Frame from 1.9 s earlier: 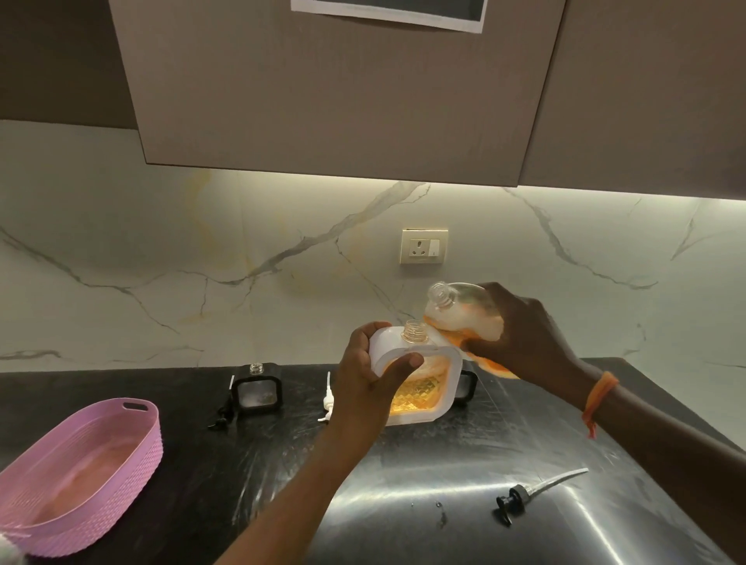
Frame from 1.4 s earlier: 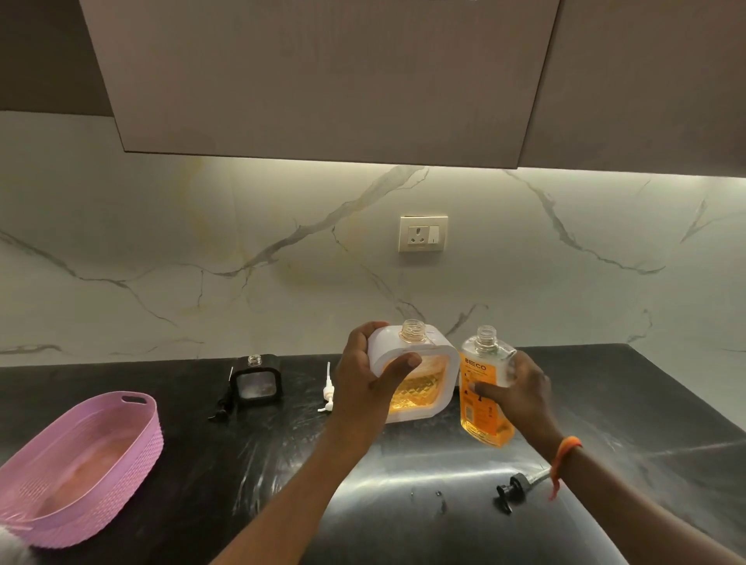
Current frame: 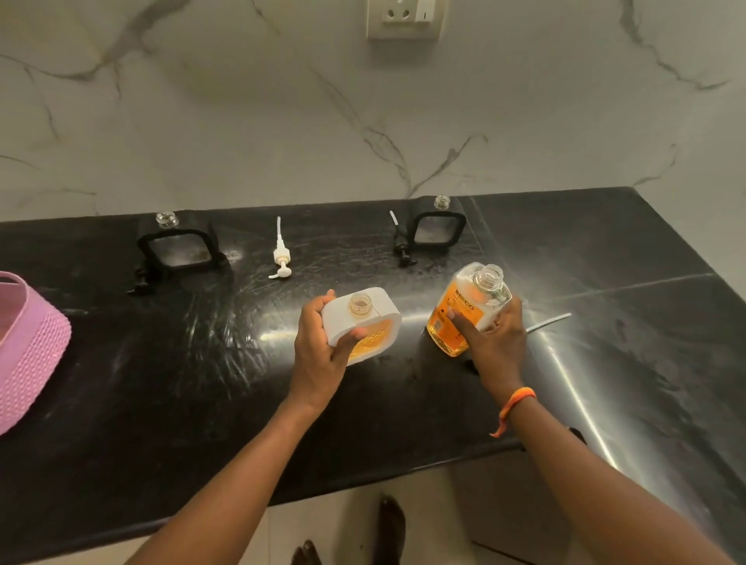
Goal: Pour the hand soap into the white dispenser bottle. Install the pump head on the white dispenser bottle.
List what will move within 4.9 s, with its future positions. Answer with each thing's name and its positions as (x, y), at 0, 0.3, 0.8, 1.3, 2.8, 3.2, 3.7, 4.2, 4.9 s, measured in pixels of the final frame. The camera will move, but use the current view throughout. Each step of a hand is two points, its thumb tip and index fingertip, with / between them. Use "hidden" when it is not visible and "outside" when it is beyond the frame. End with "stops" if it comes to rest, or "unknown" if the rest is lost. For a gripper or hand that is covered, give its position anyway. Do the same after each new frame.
white square dispenser bottle: (362, 325) (356, 341) (351, 341) (346, 341) (346, 336) (347, 338) (349, 342) (347, 348) (344, 351)
white pump head: (281, 255) (281, 255) (281, 255) (281, 255) (285, 271) (283, 227) (370, 253) (356, 293) (347, 314)
left hand: (362, 326)/(334, 299) (355, 342)/(330, 313) (349, 344)/(326, 316) (344, 349)/(326, 317) (343, 346)/(326, 316) (345, 350)/(330, 317) (344, 353)/(314, 305) (337, 347)/(319, 309) (337, 344)/(322, 312)
right hand: (449, 314)/(490, 298) (448, 314)/(491, 297) (449, 317)/(485, 305) (442, 348)/(481, 344) (298, 263)/(287, 264) (296, 237)/(288, 224) (360, 268)/(369, 247) (346, 311)/(353, 287) (341, 332)/(342, 309)

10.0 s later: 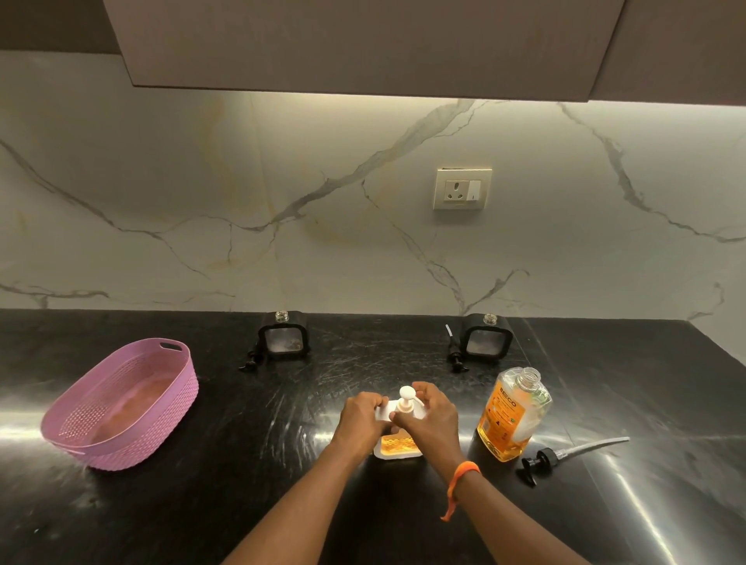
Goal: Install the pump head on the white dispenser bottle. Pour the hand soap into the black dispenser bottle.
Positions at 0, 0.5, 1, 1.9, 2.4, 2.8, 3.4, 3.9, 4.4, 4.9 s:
white square dispenser bottle: (399, 433) (396, 435) (396, 433) (395, 364) (392, 341) (391, 342) stops
white pump head: (407, 400) (406, 399) (405, 400) (397, 335) (393, 317) stops
black square dispenser bottle: (486, 338) (486, 338) (486, 338) (486, 338) (486, 338) (486, 338) (483, 342) (486, 339) (479, 327) (435, 343)
left hand: (396, 428)/(389, 407) (396, 427)/(388, 406) (395, 425)/(390, 409) (381, 362)/(384, 340) (377, 340)/(380, 328) (380, 339)/(381, 319) (447, 318)/(438, 278) (480, 337)/(480, 318) (468, 325)/(469, 306) (430, 347)/(419, 306)
right hand: (393, 415)/(408, 393) (396, 408)/(410, 403) (391, 415)/(407, 396) (406, 366)/(405, 342) (400, 340)/(399, 322) (400, 341)/(402, 315) (471, 328)/(475, 303) (502, 336)/(499, 318) (497, 323)/(494, 305) (465, 340)/(456, 314)

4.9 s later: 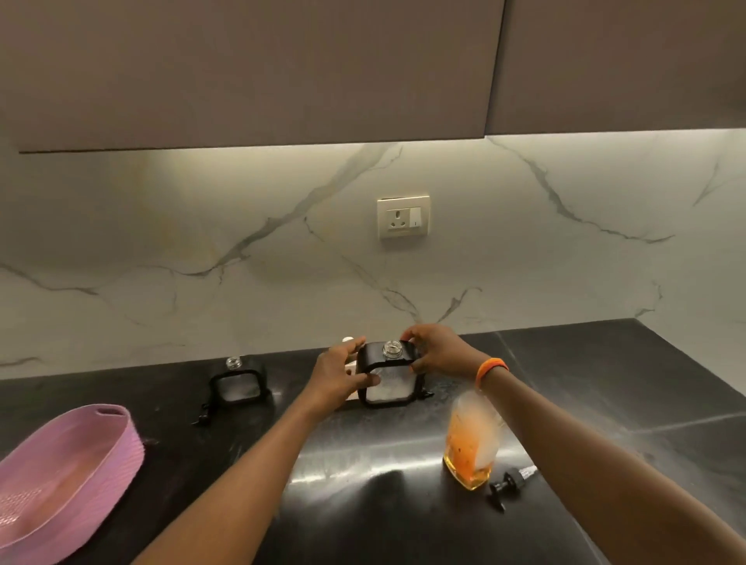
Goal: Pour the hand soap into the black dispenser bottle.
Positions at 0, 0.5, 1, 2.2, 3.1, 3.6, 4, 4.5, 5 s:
clear hand soap bottle with orange label: (472, 439) (472, 439) (475, 439) (432, 298) (432, 289) stops
black square dispenser bottle: (389, 374) (363, 408) (385, 409) (367, 359) (360, 363) (361, 363) (364, 365) stops
left hand: (379, 382)/(367, 340) (344, 419)/(341, 376) (366, 415)/(363, 378) (347, 351)/(333, 316) (339, 355)/(324, 318) (339, 356)/(325, 320) (342, 356)/(327, 320) stops
right hand: (414, 370)/(405, 343) (384, 411)/(390, 357) (456, 449)/(495, 417) (422, 318)/(433, 278) (429, 312)/(423, 271) (428, 314)/(422, 273) (429, 313)/(422, 273) (434, 312)/(427, 272) (435, 311)/(427, 271)

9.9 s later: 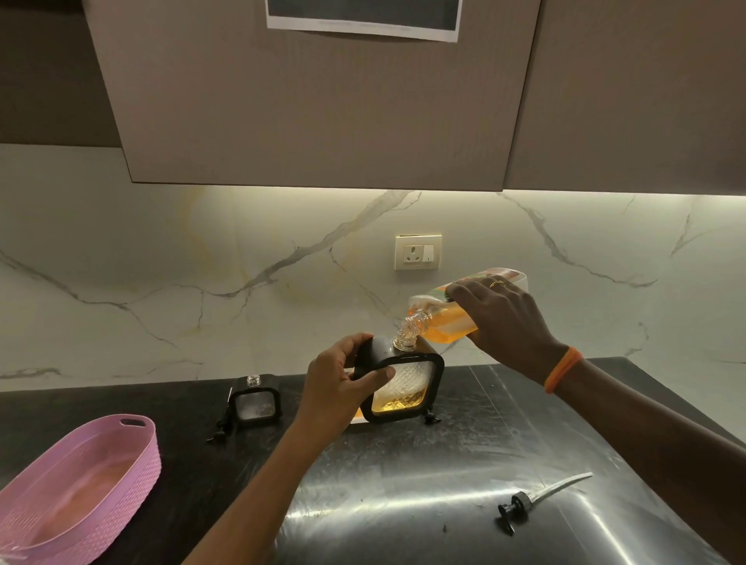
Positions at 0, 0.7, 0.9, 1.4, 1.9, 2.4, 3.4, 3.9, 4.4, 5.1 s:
clear hand soap bottle with orange label: (463, 309) (464, 308) (464, 307) (463, 307) (465, 307) (465, 307) (464, 311) (468, 329) (498, 398) (509, 443)
black square dispenser bottle: (400, 380) (402, 381) (402, 380) (401, 381) (403, 381) (403, 381) (402, 383) (410, 387) (430, 394) (417, 445)
left hand: (392, 368)/(377, 337) (393, 370)/(380, 339) (392, 369)/(380, 339) (392, 369)/(380, 339) (392, 369)/(379, 338) (393, 370)/(380, 339) (392, 373)/(379, 343) (400, 378)/(388, 347) (422, 393)/(405, 359) (415, 457)/(399, 422)
right hand: (464, 328)/(458, 295) (466, 329)/(459, 295) (466, 327)/(459, 293) (467, 328)/(458, 294) (468, 328)/(460, 292) (467, 327)/(459, 293) (464, 332)/(458, 298) (468, 349)/(469, 308) (483, 402)/(502, 377) (491, 447)/(516, 430)

